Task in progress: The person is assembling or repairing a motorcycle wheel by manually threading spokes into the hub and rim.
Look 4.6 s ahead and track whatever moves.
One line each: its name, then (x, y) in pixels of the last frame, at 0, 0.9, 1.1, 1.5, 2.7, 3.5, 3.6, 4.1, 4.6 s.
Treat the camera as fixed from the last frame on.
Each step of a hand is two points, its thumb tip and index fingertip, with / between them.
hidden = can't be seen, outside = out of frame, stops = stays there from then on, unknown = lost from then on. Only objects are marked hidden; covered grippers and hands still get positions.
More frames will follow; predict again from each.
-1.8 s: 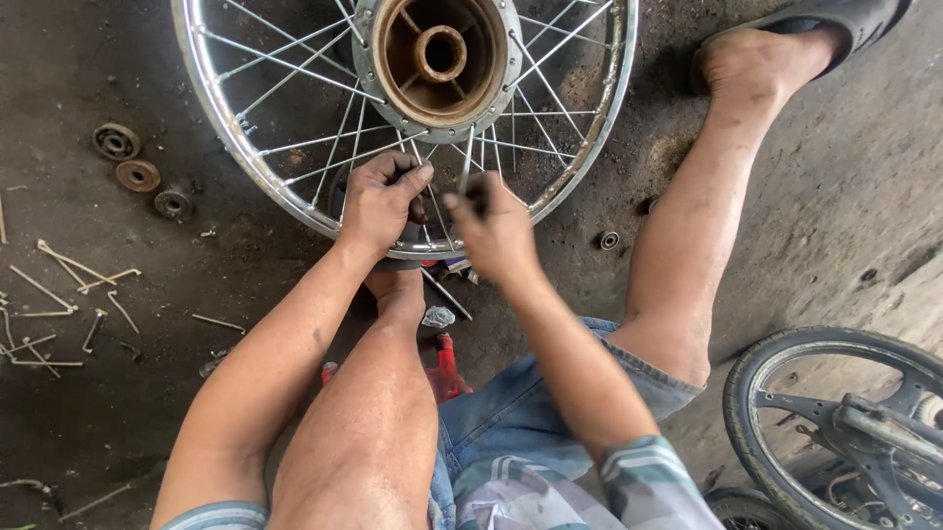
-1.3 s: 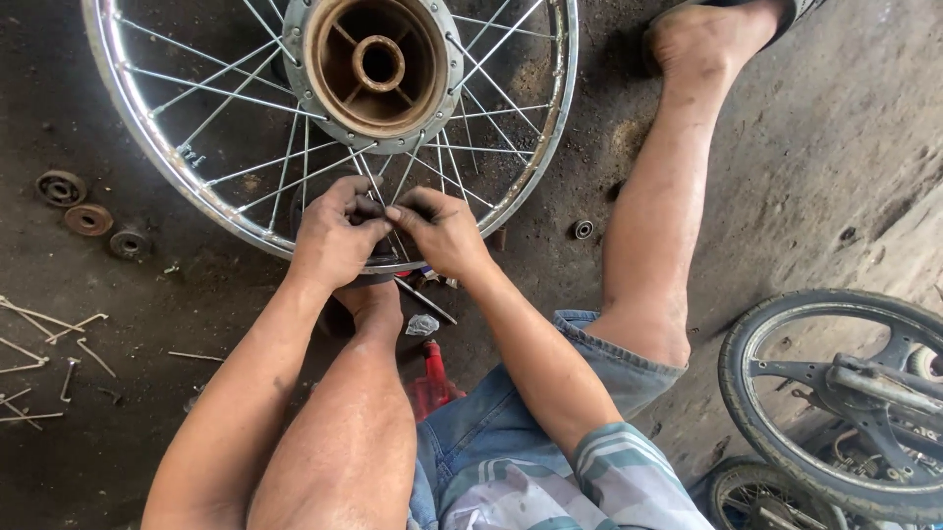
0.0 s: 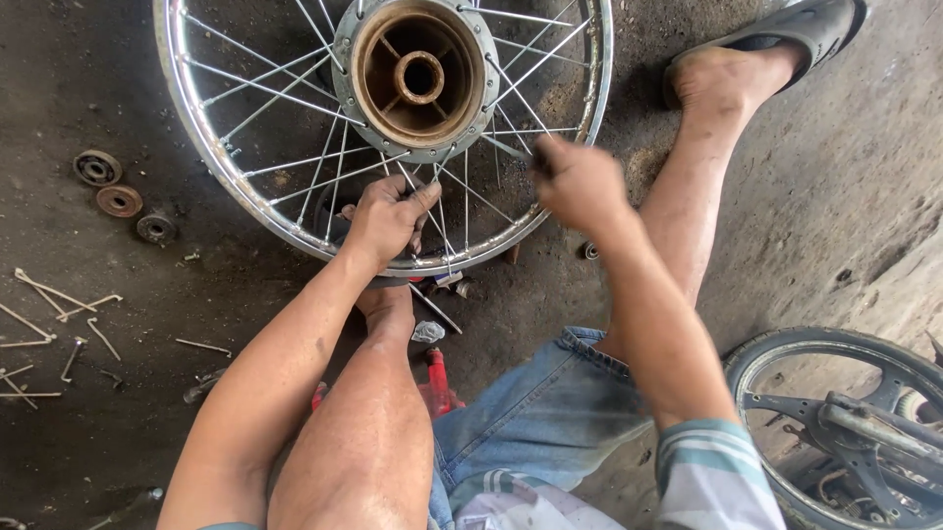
chrome spoked motorcycle wheel with rusty hub: (408, 77) (406, 84) (406, 86) (405, 83) (428, 93) (425, 89) (425, 92) (427, 92) (415, 82)
left hand: (438, 189)/(430, 205) (431, 200)/(429, 218) (428, 210)/(426, 216) (358, 217)/(369, 211) (212, 192)/(208, 189) (339, 266)/(343, 274) (344, 265)/(350, 269) (345, 267)/(343, 268) (336, 270)/(337, 278)
right hand: (536, 181)/(538, 165) (544, 148)/(539, 128) (413, 244)/(422, 201) (402, 229)/(409, 216) (372, 227)/(374, 223) (370, 224)/(373, 222) (370, 225)/(374, 222) (369, 226)/(373, 223) (369, 238)/(397, 213)

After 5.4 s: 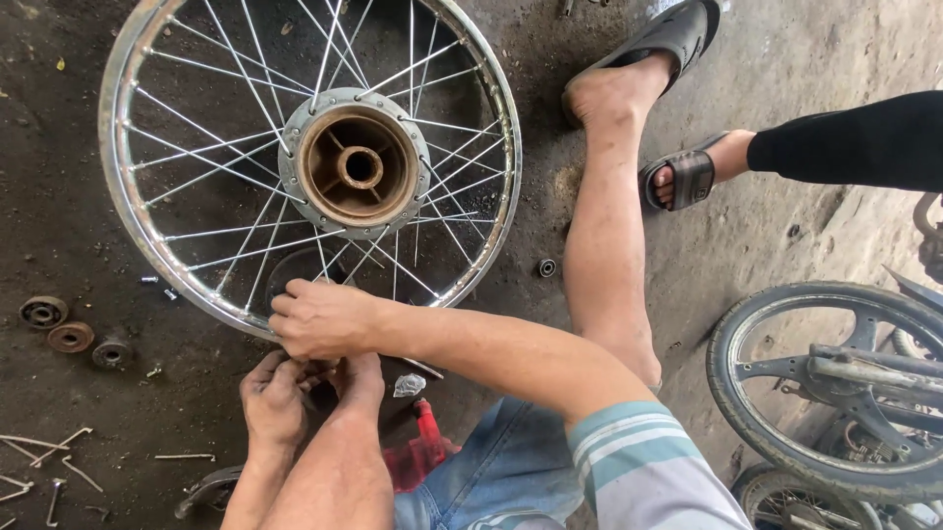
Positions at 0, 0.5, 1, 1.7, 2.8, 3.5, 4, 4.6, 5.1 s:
chrome spoked motorcycle wheel with rusty hub: (342, 162) (347, 169) (353, 165) (340, 166) (325, 168) stops
left hand: (294, 361)/(309, 356) (313, 355)/(320, 356) (195, 309)/(180, 309) (318, 368)/(304, 360) (319, 351)/(323, 353) (319, 349)/(303, 334) (312, 351)/(290, 347) (303, 360)/(282, 348) (306, 365)/(288, 352)
right hand: (302, 334)/(305, 326) (309, 330)/(308, 322) (312, 331)/(319, 325) (355, 277)/(370, 276) (303, 314)/(292, 279) (303, 315)/(293, 284) (308, 330)/(315, 291) (311, 329)/(302, 296) (307, 335)/(301, 298)

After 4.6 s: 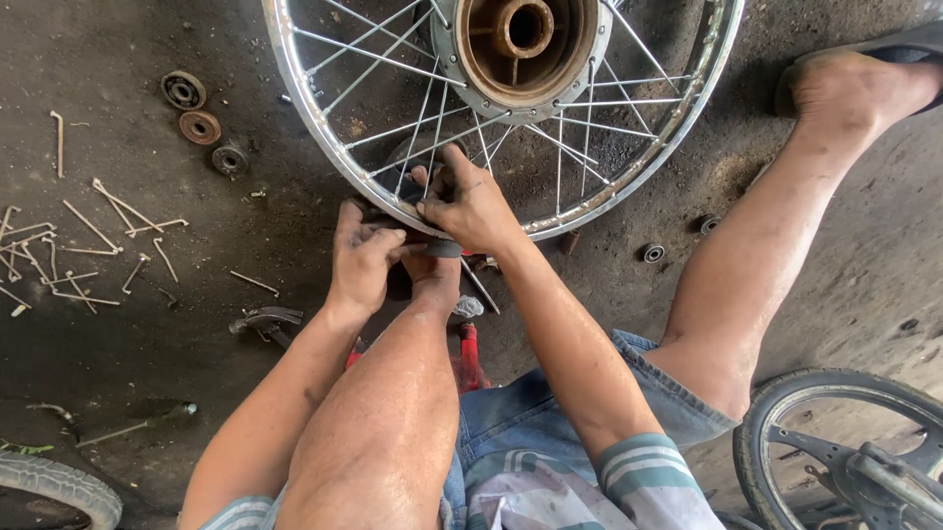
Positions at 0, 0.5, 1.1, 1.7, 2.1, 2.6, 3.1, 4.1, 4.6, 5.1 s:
chrome spoked motorcycle wheel with rusty hub: (517, 31) (521, 29) (517, 31) (518, 26) (526, 27) (513, 18) (527, 11) outside (507, 60) (592, 24)
left hand: (402, 232)/(386, 209) (402, 238)/(388, 216) (392, 235)/(382, 216) (376, 226)/(362, 210) (374, 222)/(365, 213) (471, 208)/(473, 188) (526, 144)/(525, 166) (391, 210)/(383, 243) (541, 106)/(527, 108) (250, 131)/(251, 130)
right hand: (423, 205)/(429, 167) (416, 209)/(426, 168) (425, 204)/(432, 164) (417, 206)/(433, 158) (420, 207)/(437, 154) (549, 154)/(571, 138) (638, 99)/(647, 87) (449, 183)/(455, 162) (431, 159)/(418, 138) (450, 145)/(465, 145)

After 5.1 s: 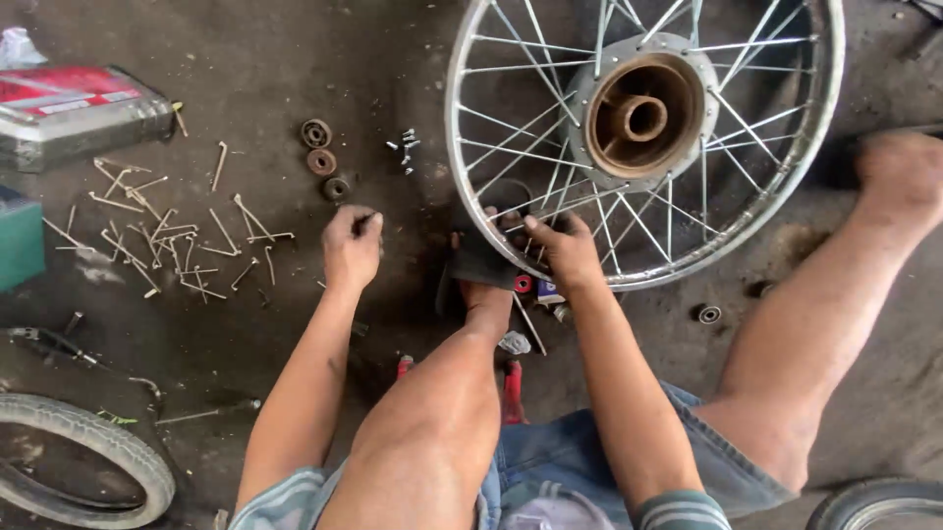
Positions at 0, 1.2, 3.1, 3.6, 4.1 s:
chrome spoked motorcycle wheel with rusty hub: (642, 115) (618, 118) (609, 112) (676, 151) (676, 151)
left hand: (376, 216)/(376, 216) (470, 261)/(471, 261) (481, 252)/(463, 224) unknown
right hand: (526, 218)/(539, 218) (522, 237)/(528, 225) (510, 226)/(528, 206) (771, 297)/(812, 283) (846, 292)/(853, 293)

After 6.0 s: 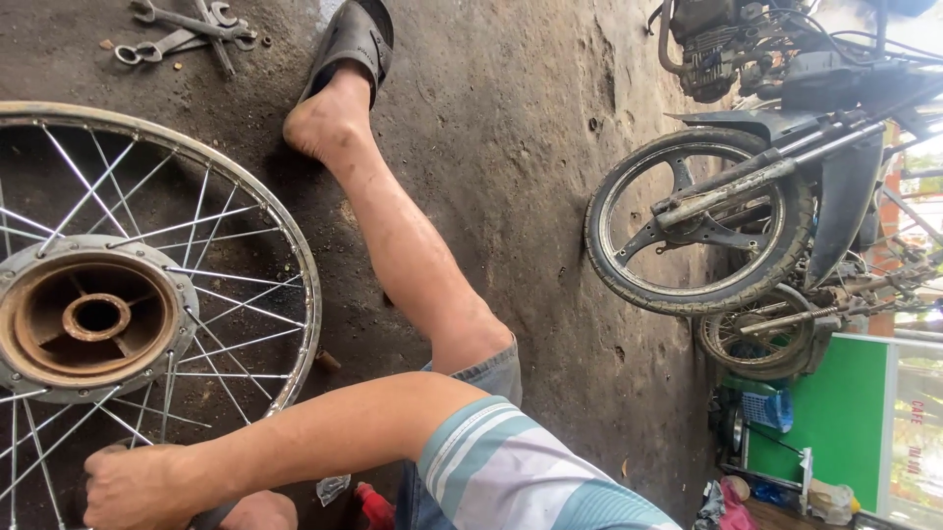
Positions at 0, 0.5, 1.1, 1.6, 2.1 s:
chrome spoked motorcycle wheel with rusty hub: (97, 312) (87, 314) (84, 318) (104, 294) (137, 276)
right hand: (141, 512)/(145, 500) (115, 518)/(123, 505) (108, 525)/(104, 516) (149, 466)/(153, 463) (230, 390)/(239, 375)

